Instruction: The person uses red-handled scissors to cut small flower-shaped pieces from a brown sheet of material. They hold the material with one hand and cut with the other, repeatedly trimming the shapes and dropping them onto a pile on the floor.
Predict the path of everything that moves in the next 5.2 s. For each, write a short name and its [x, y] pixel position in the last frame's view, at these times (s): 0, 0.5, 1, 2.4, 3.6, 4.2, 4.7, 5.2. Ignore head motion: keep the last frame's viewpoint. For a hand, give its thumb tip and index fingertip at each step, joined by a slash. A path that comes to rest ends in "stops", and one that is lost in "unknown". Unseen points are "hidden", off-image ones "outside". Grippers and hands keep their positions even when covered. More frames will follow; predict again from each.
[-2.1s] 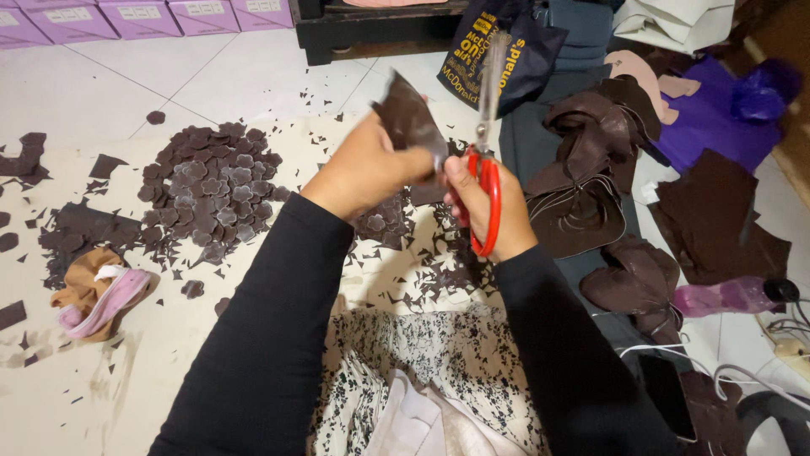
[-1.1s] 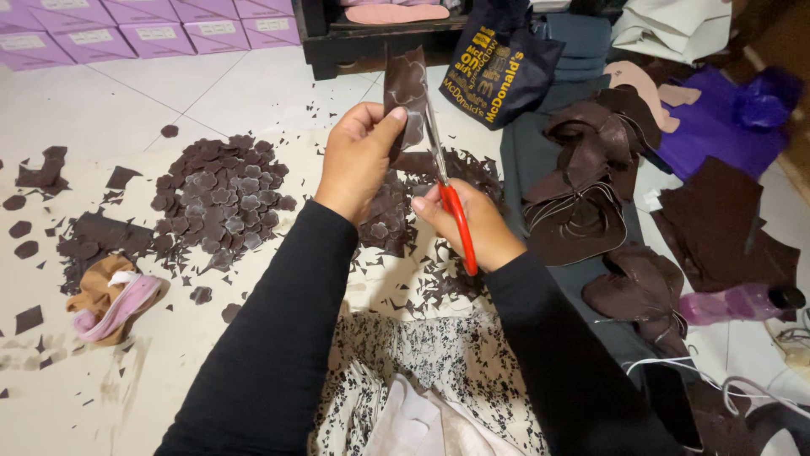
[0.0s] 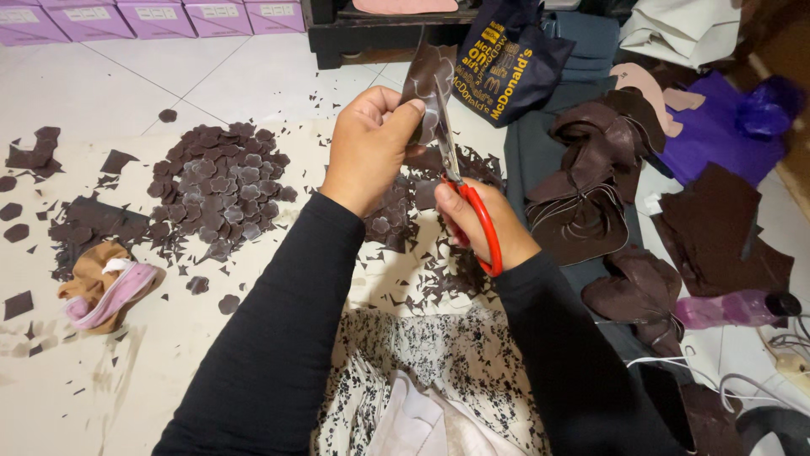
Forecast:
brown strip with flower outlines: [428, 91] [430, 85] [448, 76] [450, 99] [458, 98] [454, 95] [451, 93] [450, 115]
left hand: [417, 103]/[416, 115] [419, 98]/[420, 108] [433, 98]/[438, 109] [428, 114]/[431, 126] [434, 110]/[434, 120] [426, 104]/[428, 119] [419, 102]/[421, 118] [422, 117]/[418, 128]
right hand: [443, 188]/[451, 218] [449, 180]/[454, 216] [453, 176]/[446, 210] [456, 187]/[468, 218] [459, 178]/[456, 216] [454, 183]/[462, 217] [449, 183]/[458, 220] [448, 190]/[467, 218]

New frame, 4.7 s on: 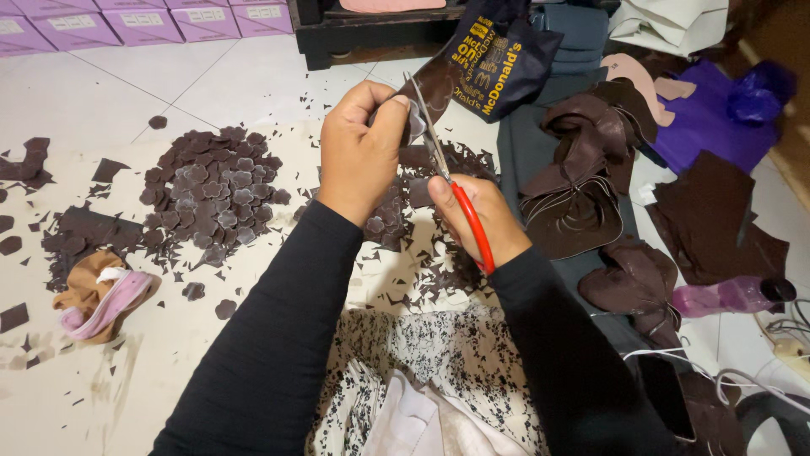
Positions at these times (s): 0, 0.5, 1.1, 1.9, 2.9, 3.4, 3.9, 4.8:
brown strip with flower outlines: [433, 89] [433, 110] [437, 97] [436, 109] [436, 99] [432, 107] [431, 114] [434, 115]
left hand: [401, 99]/[404, 116] [404, 114]/[401, 125] [416, 102]/[422, 102] [424, 111]/[430, 106] [417, 99]/[420, 97] [416, 109]/[421, 107] [414, 106]/[415, 117] [415, 107]/[422, 115]

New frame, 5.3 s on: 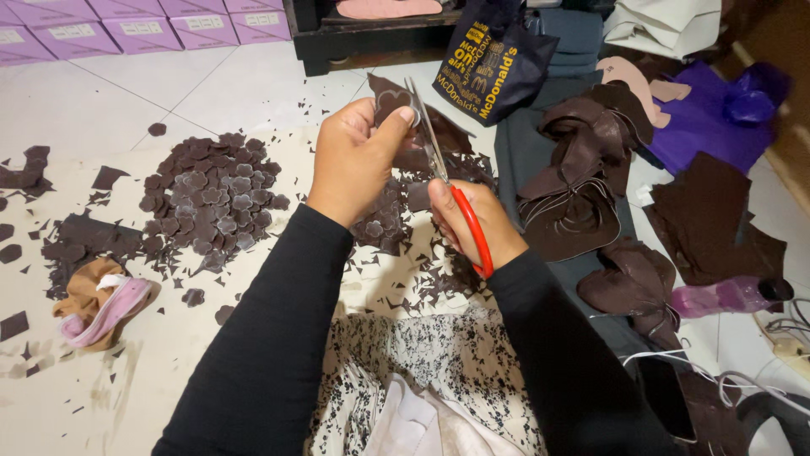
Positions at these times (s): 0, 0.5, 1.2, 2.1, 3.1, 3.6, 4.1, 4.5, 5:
red-handled scissors: [445, 180] [436, 176] [430, 178] [439, 175] [436, 174] stops
brown strip with flower outlines: [427, 124] [430, 125] [417, 134] [427, 136] [409, 147] stops
left hand: [407, 113]/[412, 125] [400, 115]/[407, 119] [395, 119]/[404, 123] [407, 111]/[410, 120] [404, 111]/[403, 105] [396, 114]/[398, 109] [392, 109]/[397, 114] [392, 113]/[395, 121] [398, 114]/[402, 121]
right hand: [437, 181]/[445, 221] [424, 183]/[436, 218] [420, 186]/[437, 217] [427, 179]/[434, 212] [426, 178]/[433, 215] [419, 177]/[426, 212] [414, 190]/[413, 217] [416, 189]/[422, 216] [419, 181]/[427, 215]

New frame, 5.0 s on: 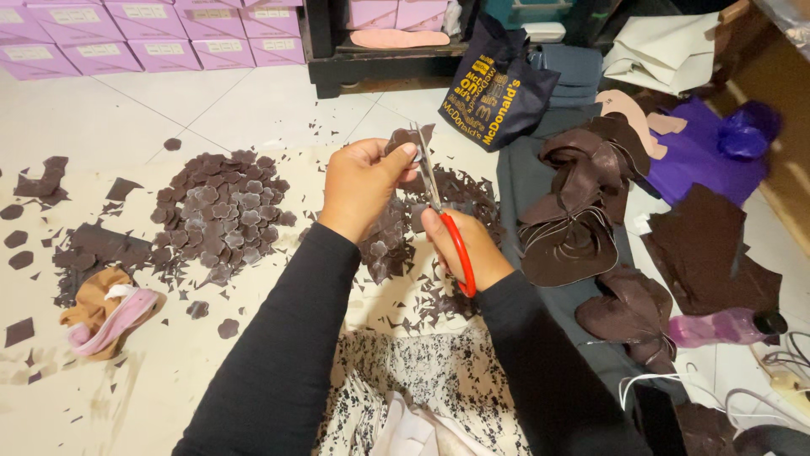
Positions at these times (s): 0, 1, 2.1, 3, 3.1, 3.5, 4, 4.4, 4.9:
small brown flower cutout: [404, 143] [406, 140] [415, 149] [407, 149] [405, 150] [403, 149] [409, 151] [414, 157] [416, 162]

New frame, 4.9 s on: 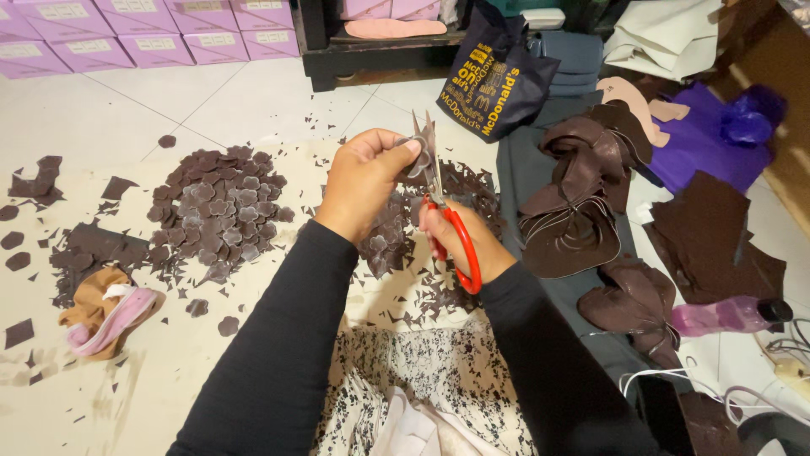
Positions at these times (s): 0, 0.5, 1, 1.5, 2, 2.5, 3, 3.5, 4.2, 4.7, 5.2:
red-handled scissors: [439, 199] [443, 197] [444, 193] [442, 198] [441, 199] [444, 193] [439, 195] [440, 198] [437, 203] [443, 197] [479, 177]
small brown flower cutout: [414, 153] [413, 150] [420, 144] [408, 146] [406, 149] [408, 140] [398, 142] [396, 137] [388, 140] [389, 139] hidden
left hand: [413, 145]/[415, 148] [415, 147]/[418, 148] [421, 140]/[424, 142] [411, 141]/[412, 138] [412, 145]/[412, 145] [417, 139]/[422, 144] [408, 140]/[411, 144] [407, 142]/[410, 141] [401, 145]/[402, 150] [399, 144]/[404, 138] [386, 188]/[373, 189]
right hand: [430, 212]/[424, 230] [437, 203]/[434, 232] [435, 198]/[433, 231] [432, 202]/[439, 234] [432, 206]/[436, 235] [433, 198]/[439, 230] [429, 201]/[435, 234] [430, 203]/[436, 235] [427, 209]/[438, 240] [436, 203]/[443, 237] [480, 175]/[472, 210]

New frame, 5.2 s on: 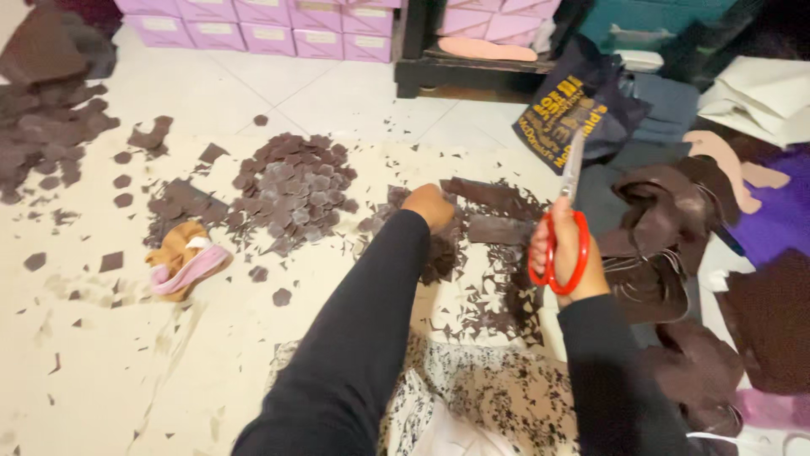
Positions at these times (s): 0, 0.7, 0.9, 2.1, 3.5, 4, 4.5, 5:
red-handled scissors: [563, 203] [558, 217] [561, 221] [555, 233] [580, 223] [586, 208] [597, 211] [611, 218]
small angular brown piece with flower outline: hidden hidden hidden [426, 293] [505, 214] [539, 212] [530, 221] [545, 209]
left hand: [461, 197]/[447, 196] [395, 199]/[381, 183] [406, 223]/[395, 212] [434, 278]/[428, 275] [515, 197]/[508, 201] [543, 203]/[538, 200] [476, 185]/[482, 185] [548, 213]/[550, 215]
right hand: [565, 200]/[547, 235] [545, 213]/[536, 248] [544, 222]/[536, 256] [538, 239]/[544, 275] [554, 231]/[546, 254] [542, 221]/[547, 226] [550, 228]/[552, 229] [565, 225]/[562, 228]

